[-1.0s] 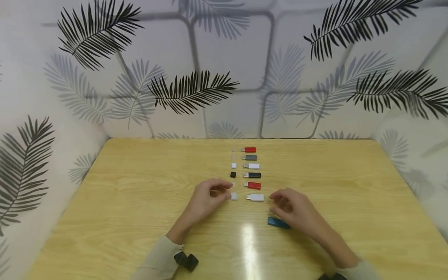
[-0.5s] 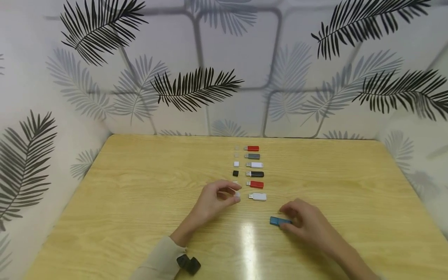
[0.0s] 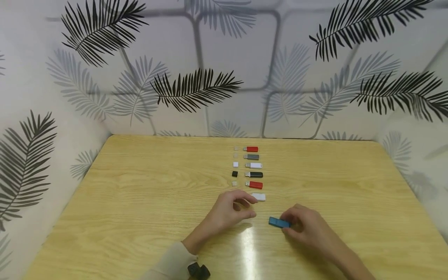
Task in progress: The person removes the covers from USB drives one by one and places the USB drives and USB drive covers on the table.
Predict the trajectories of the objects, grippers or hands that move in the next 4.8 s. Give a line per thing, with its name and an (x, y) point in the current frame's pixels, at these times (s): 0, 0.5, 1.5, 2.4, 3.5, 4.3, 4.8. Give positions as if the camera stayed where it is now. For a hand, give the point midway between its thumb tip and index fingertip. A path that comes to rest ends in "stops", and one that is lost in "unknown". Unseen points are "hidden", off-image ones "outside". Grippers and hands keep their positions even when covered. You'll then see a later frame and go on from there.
blue USB drive: (283, 224) (283, 221) (274, 217) (261, 211) (257, 215) (267, 208) (263, 210)
blue USB drive cover: (272, 221) (273, 218) (263, 214) (250, 209) (246, 214) (234, 202) (237, 210)
left hand: (255, 202) (267, 208) (263, 209) (253, 206) (248, 210) (237, 198) (238, 205)
right hand: (277, 219) (279, 218) (270, 212) (259, 208) (256, 211) (265, 204) (262, 206)

